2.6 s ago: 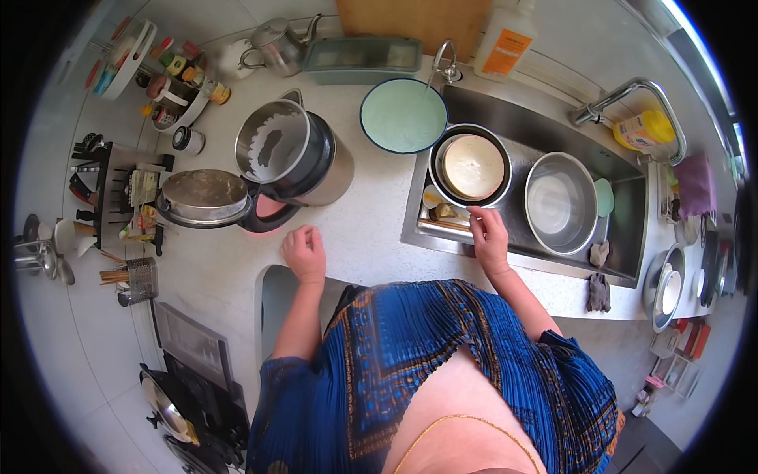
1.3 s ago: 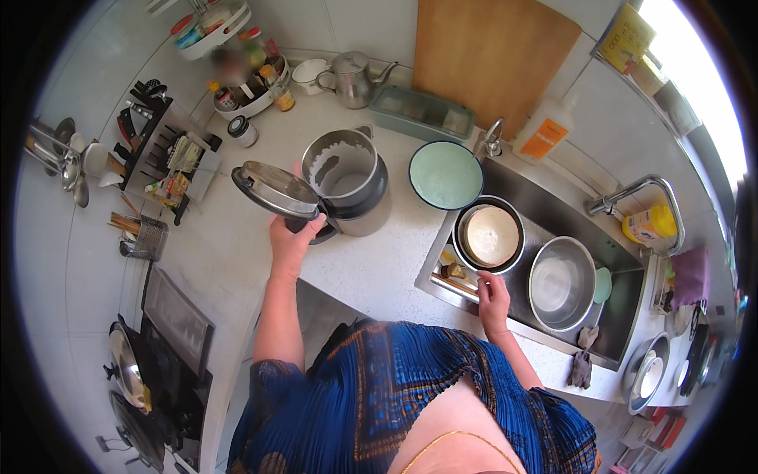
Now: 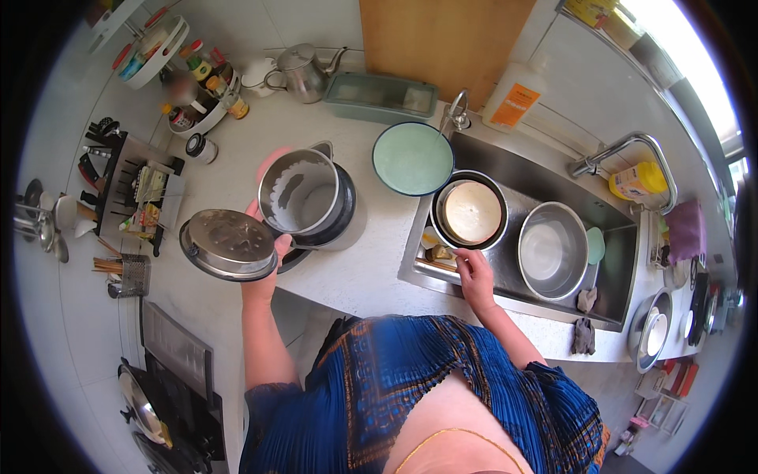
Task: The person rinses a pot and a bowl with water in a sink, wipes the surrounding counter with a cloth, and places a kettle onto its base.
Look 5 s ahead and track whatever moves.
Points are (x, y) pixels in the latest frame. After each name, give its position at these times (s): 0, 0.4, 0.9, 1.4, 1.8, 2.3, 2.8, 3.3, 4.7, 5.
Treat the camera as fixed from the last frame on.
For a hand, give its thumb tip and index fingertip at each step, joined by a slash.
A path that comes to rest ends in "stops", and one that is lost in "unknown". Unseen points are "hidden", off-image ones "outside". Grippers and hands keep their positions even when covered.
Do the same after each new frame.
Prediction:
right hand: (459, 260)/(457, 254) (470, 246)/(468, 239) (467, 246)/(465, 239) (462, 248)/(460, 241) (467, 246)/(465, 239) (493, 191)/(493, 183) (476, 122)/(471, 114) (464, 117)/(466, 114) (455, 129)/(457, 131) (460, 147)/(450, 156)

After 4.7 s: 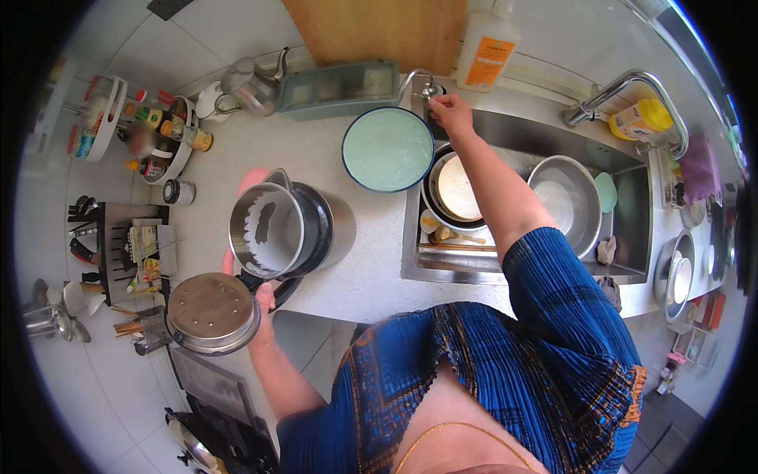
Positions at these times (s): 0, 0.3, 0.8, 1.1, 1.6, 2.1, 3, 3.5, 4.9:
mint green bowl with blue rim: (387, 149) (387, 149) (390, 154) (405, 160) (332, 139) (258, 153) (253, 139) (241, 149) (383, 151)
left hand: (268, 279)/(229, 250) (270, 281)/(230, 251) (278, 279)/(235, 243) (276, 275)/(232, 242) (280, 270)/(237, 236) (286, 269)/(244, 239) (288, 270)/(243, 237) (285, 269)/(239, 236) (271, 280)/(234, 250)
right hand: (429, 101)/(432, 102) (437, 121)/(429, 132) (426, 139)/(421, 149) (451, 140)/(442, 151) (400, 82)/(391, 112) (289, 91)/(308, 115) (262, 99)/(279, 80) (282, 114)/(273, 67) (441, 124)/(450, 112)

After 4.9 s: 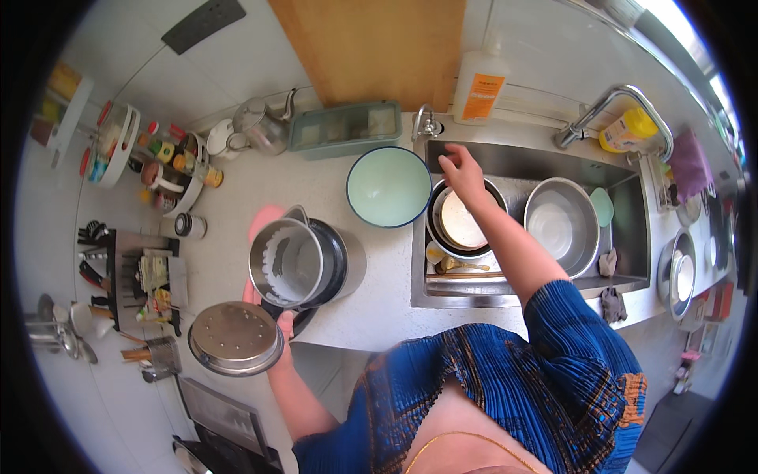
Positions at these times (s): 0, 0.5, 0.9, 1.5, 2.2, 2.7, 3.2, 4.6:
steel electric kettle with hinged lid: (302, 261) (301, 264) (300, 265) (299, 266) (300, 265) (300, 262) (303, 263) (307, 276)
left hand: (286, 311)/(249, 283) (288, 313)/(247, 279) (285, 314)/(242, 287) (281, 315)/(244, 290) (282, 311)/(245, 286) (281, 307)/(244, 281) (289, 304)/(251, 278) (306, 322)/(266, 287)
right hand: (439, 158)/(448, 146) (426, 140)/(428, 129) (434, 137)/(428, 128) (427, 132)/(422, 132) (451, 152)/(447, 136) (496, 227)/(493, 216) (469, 274)/(464, 265) (451, 286)/(444, 281)

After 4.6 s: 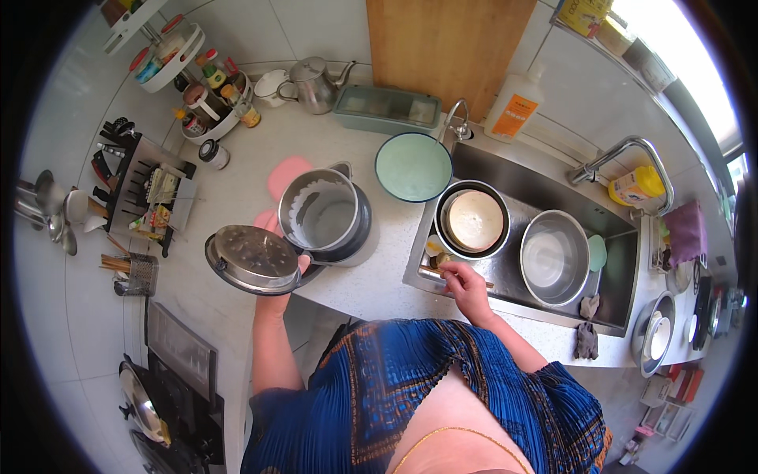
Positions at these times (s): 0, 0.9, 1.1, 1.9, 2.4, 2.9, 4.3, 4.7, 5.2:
right hand: (446, 275)/(441, 268) (443, 278)/(439, 272) (443, 278)/(439, 272) (444, 276)/(440, 269) (442, 276)/(438, 269) (441, 275)/(437, 269) (457, 257)/(453, 250) (488, 172)/(485, 166) (472, 131)/(466, 122)

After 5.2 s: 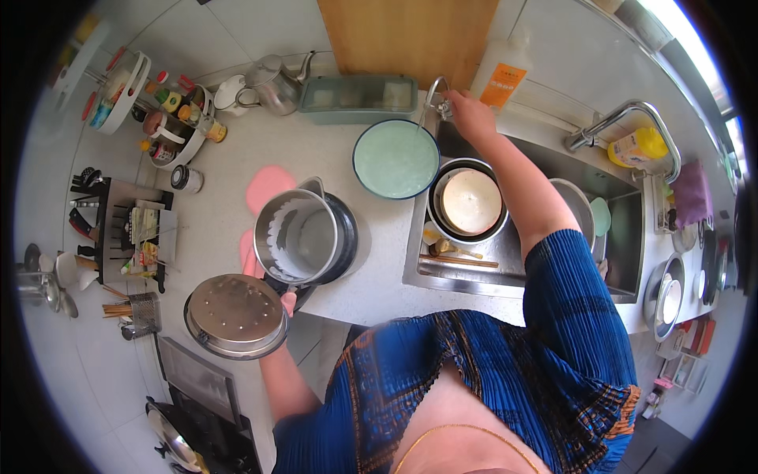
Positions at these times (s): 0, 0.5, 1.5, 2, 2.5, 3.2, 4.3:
mint green bowl with blue rim: (396, 159) (396, 159) (396, 159) (396, 159) (396, 159) (396, 159) (425, 176)
right hand: (454, 106)/(446, 97) (452, 106)/(445, 101) (453, 107)/(447, 101) (451, 111)/(450, 108) (448, 128)/(449, 120) (448, 139)/(447, 134) (481, 155)/(463, 168)

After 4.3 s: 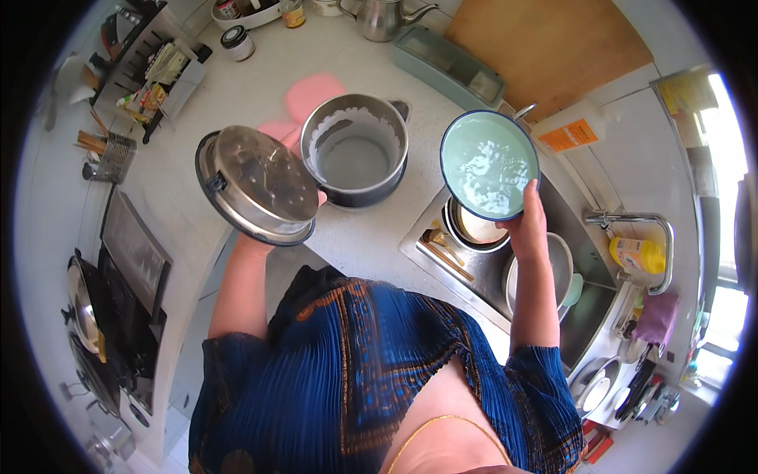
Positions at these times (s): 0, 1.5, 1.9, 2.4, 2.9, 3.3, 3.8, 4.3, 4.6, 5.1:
mint green bowl with blue rim: (489, 165) (429, 56) (430, 50) (452, 69) (512, 160) (508, 186) (506, 171) (476, 80) (434, 59) (445, 67)
left hand: (333, 198)/(304, 128) (331, 194)/(314, 139) (332, 197)/(312, 134) (332, 194)/(310, 130) (334, 195)/(307, 129) (324, 188)/(300, 125) stops
right hand: (535, 177)/(510, 178) (508, 54)/(478, 62) (505, 46)/(482, 50) (522, 81)/(486, 87) (550, 183)/(525, 178) (541, 209)/(515, 206) (547, 195)/(521, 188) (544, 99)/(510, 96) (509, 65)/(482, 57) (517, 81)/(484, 78)

